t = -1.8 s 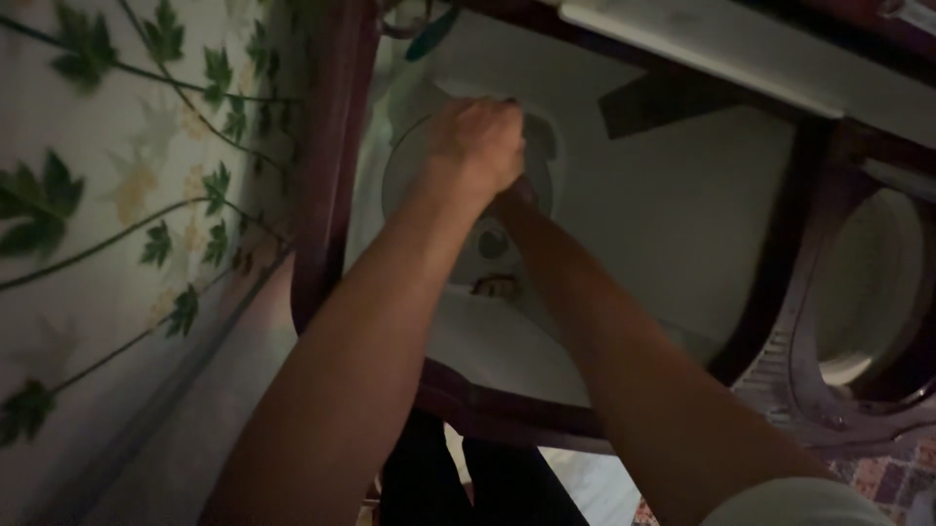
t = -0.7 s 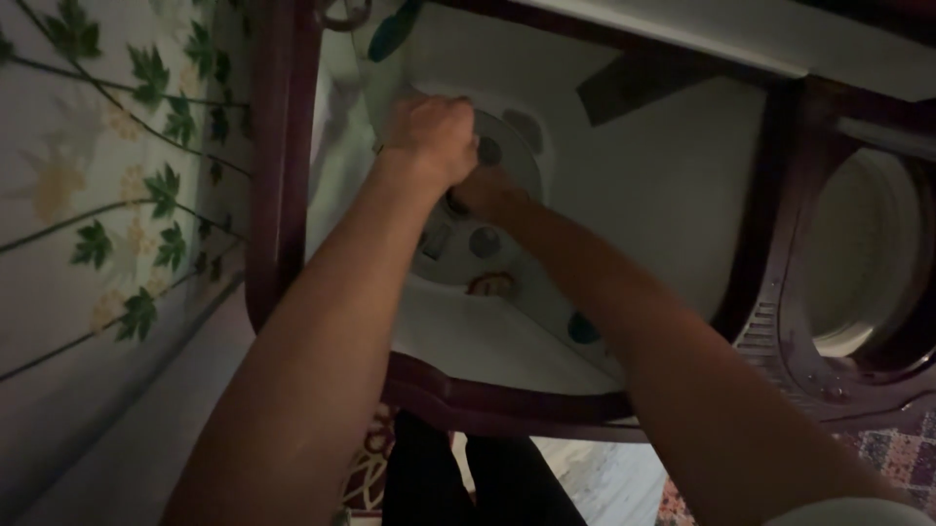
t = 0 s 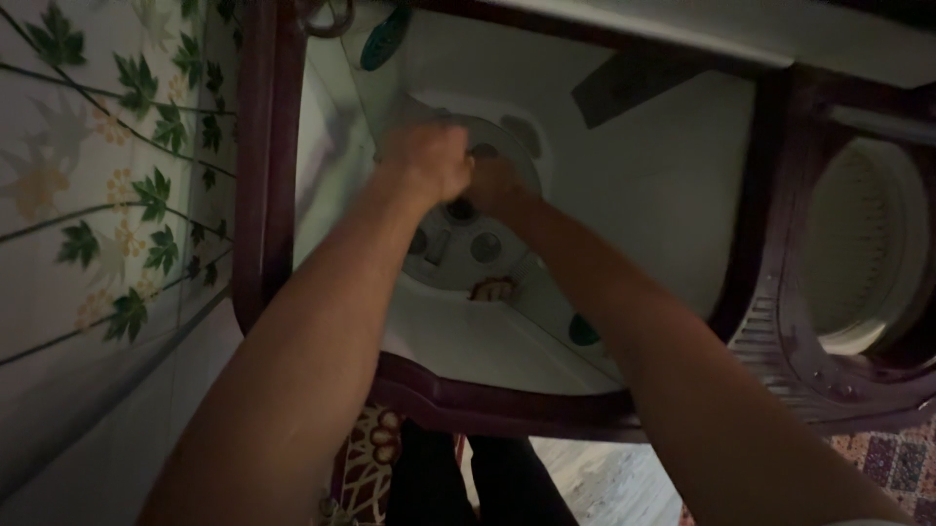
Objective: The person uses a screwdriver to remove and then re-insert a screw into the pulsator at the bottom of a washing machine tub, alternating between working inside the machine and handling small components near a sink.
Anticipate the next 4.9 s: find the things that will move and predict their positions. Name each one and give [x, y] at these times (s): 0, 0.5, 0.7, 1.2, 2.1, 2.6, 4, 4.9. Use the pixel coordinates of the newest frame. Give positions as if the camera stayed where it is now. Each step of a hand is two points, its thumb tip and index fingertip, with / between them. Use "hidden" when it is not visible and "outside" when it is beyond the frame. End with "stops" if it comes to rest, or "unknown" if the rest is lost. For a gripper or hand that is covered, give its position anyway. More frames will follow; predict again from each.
left hand: [464, 164]/[449, 160] [452, 196]/[451, 183] [459, 200]/[462, 150] [501, 184]/[526, 150] [491, 181]/[498, 134] [458, 167]/[449, 130] [456, 169]/[442, 151] [457, 181]/[444, 163]
right hand: [462, 182]/[467, 183] [465, 194]/[469, 189] [464, 191]/[466, 183] [474, 162]/[473, 111] [456, 187]/[455, 170] [478, 187]/[486, 176] [477, 190]/[485, 188] [465, 192]/[461, 183]

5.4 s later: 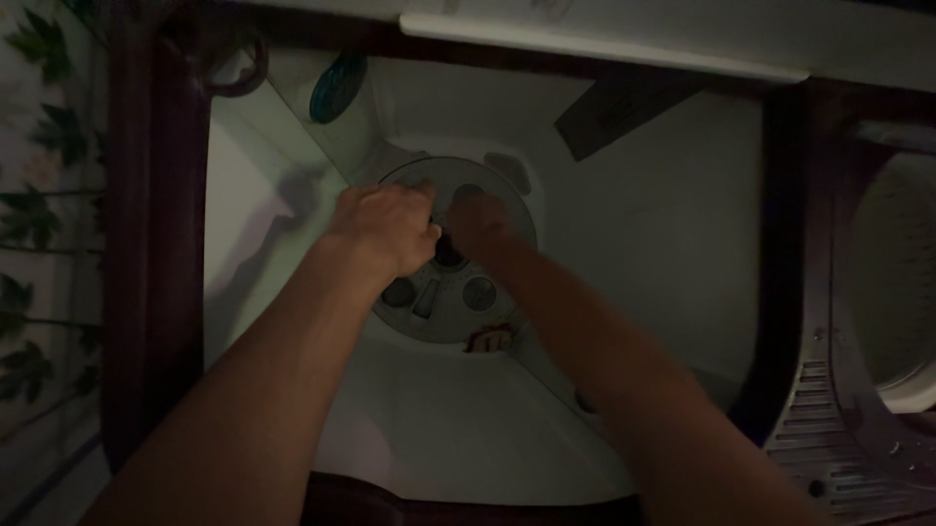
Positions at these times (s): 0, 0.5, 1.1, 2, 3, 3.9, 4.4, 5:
right hand: [461, 235]/[470, 225] [458, 235]/[465, 222] [465, 234]/[468, 224] [440, 221]/[453, 210] [461, 220]/[465, 217] [458, 232]/[445, 227] [443, 239]/[453, 231] [462, 231]/[475, 228]

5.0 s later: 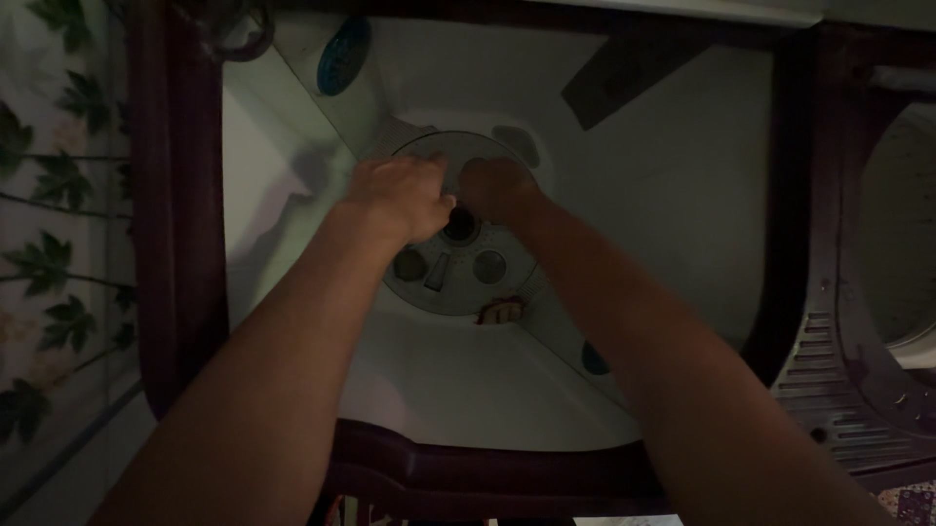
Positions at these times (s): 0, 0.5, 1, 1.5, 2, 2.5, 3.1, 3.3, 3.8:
right hand: [470, 204]/[483, 201] [465, 207]/[467, 196] [454, 207]/[458, 198] [456, 206]/[463, 197] [463, 207]/[471, 198] [461, 206]/[472, 197] [454, 205]/[467, 198] [444, 198]/[454, 188] [456, 200]/[468, 193]

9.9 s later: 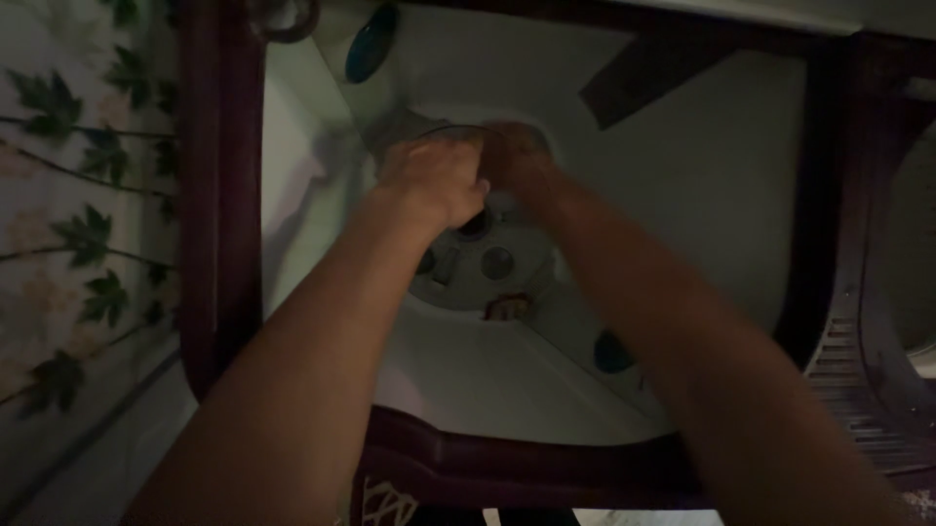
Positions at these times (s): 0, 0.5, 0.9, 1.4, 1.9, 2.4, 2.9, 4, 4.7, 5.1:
small screwdriver: hidden [482, 190] [378, 173] [405, 183] [409, 181] [406, 187] [395, 192] [385, 185] [392, 181] [393, 188]
left hand: [480, 190]/[464, 159] [449, 233]/[442, 215] [412, 229]/[406, 216] [445, 220]/[438, 207] [452, 219]/[446, 205] [462, 221]/[457, 214] [451, 220]/[447, 216] [401, 190]/[396, 199] [437, 222]/[426, 215] [423, 200]/[414, 207]
right hand: [469, 190]/[486, 187] [467, 169]/[465, 181] [480, 217]/[484, 214] [458, 221]/[460, 223] [457, 214]/[459, 217] [459, 213]/[460, 218] [462, 213]/[462, 218] stops

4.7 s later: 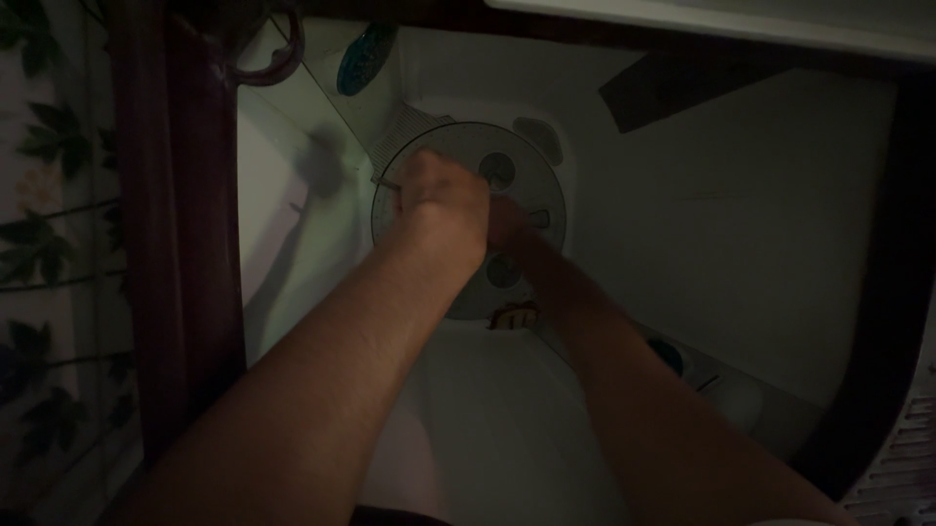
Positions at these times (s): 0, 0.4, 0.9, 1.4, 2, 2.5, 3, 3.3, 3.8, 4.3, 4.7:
left hand: [439, 229]/[428, 222] [422, 199]/[413, 208] [435, 239]/[425, 222] [426, 185]/[412, 194] [454, 242]/[442, 221] [448, 224]/[436, 214] [452, 234]/[443, 220] [456, 235]/[447, 220] [457, 233]/[450, 225] [456, 251]/[451, 233] [459, 238]/[452, 227]
right hand: [467, 213]/[467, 218] [468, 214]/[468, 220] [466, 214]/[467, 221] [469, 215]/[470, 221] [467, 216]/[467, 222] [468, 218]/[468, 224] [469, 218]/[469, 224] [479, 204]/[478, 211] [513, 228]/[532, 209] [514, 235]/[530, 221] [519, 246]/[526, 225]

